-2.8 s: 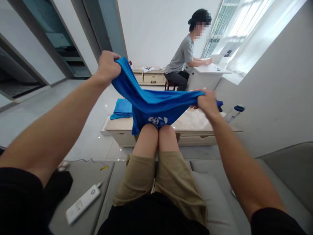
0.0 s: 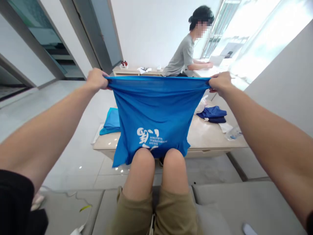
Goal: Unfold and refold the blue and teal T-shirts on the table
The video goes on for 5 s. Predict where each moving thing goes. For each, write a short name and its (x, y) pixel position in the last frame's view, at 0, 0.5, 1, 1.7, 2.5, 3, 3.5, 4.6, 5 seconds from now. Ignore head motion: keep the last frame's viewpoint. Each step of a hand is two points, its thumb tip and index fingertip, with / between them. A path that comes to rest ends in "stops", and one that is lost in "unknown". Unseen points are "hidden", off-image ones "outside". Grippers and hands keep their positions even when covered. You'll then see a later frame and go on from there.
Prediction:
blue T-shirt with white print: (157, 116) (157, 102) (157, 121) (158, 131) (159, 132) (159, 125) (161, 130) (165, 133) (166, 137)

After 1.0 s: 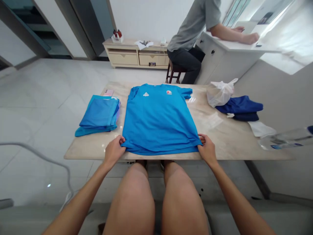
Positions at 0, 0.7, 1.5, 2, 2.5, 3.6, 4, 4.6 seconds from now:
blue T-shirt with white print: (159, 121) (160, 138) (161, 134) (161, 124) (165, 133) (170, 136) (171, 144) (166, 138)
left hand: (121, 147)/(124, 142) (121, 169)/(119, 159) (145, 122)/(144, 115) (147, 117)/(146, 110) (145, 151)/(144, 146) (144, 114)/(143, 113) (135, 130)/(134, 130) (149, 126)/(147, 117)
right hand: (198, 143)/(197, 135) (203, 176)/(198, 163) (173, 124)/(177, 117) (174, 118)/(179, 111) (181, 153)/(185, 143) (190, 126)/(190, 126) (194, 146)/(193, 141) (182, 125)/(187, 118)

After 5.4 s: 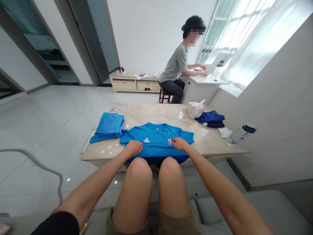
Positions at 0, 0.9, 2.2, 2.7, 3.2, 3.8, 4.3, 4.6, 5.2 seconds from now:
blue T-shirt with white print: (157, 142) (156, 143) (149, 142) (153, 142) (156, 142) (157, 142) (157, 142) (157, 142) (164, 140)
left hand: (142, 145)/(141, 147) (134, 147)/(138, 142) (133, 148)/(138, 143) (131, 145)/(133, 138) (132, 145)/(133, 138) (130, 145)/(131, 141) unknown
right hand: (172, 143)/(172, 141) (189, 131)/(192, 131) (166, 124)/(165, 127) (167, 135)/(170, 129) (188, 138)/(193, 135) stops

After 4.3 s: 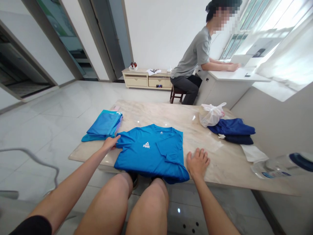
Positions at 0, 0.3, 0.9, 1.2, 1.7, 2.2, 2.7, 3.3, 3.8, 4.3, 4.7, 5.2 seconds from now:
blue T-shirt with white print: (151, 151) (152, 151) (158, 152) (159, 151) (156, 151) (156, 151) (156, 151) (156, 151) (156, 151) (156, 151) (158, 155) (153, 157)
right hand: (191, 153)/(198, 148) (191, 152)/(198, 148) (191, 152)/(198, 148) (191, 152)/(198, 148) (190, 154)/(194, 149) (163, 170)/(161, 169) (140, 198)/(140, 188) (143, 190)/(146, 186) (149, 194)/(145, 191) (181, 152)/(180, 153) (180, 134)/(184, 134) (175, 139)/(177, 138)

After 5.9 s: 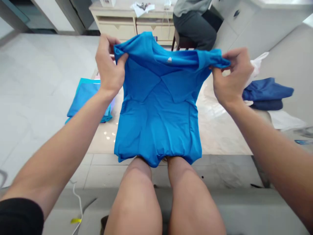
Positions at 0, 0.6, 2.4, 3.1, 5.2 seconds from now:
blue T-shirt with white print: (160, 104) (158, 134) (158, 114) stops
left hand: (128, 55)/(123, 46) (142, 138)/(141, 129) (126, 212)/(146, 199) (126, 221)/(136, 202) (93, 225)/(122, 213)
right hand: (213, 66)/(217, 61) (186, 139)/(184, 130) (184, 202)/(169, 191) (188, 220)/(174, 207) (205, 214)/(190, 195)

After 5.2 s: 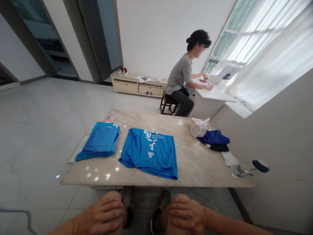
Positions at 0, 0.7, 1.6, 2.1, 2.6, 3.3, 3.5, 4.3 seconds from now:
left hand: outside/(121, 227) outside outside/(134, 232) outside/(131, 231) outside/(126, 229) (150, 177)/(148, 174) (150, 172)/(149, 168) unknown
right hand: outside/(170, 223) outside/(165, 226) outside/(169, 223) (177, 234)/(168, 219) (175, 227)/(167, 216) (171, 158)/(172, 158) (169, 154)/(178, 154) (176, 155)/(178, 162)

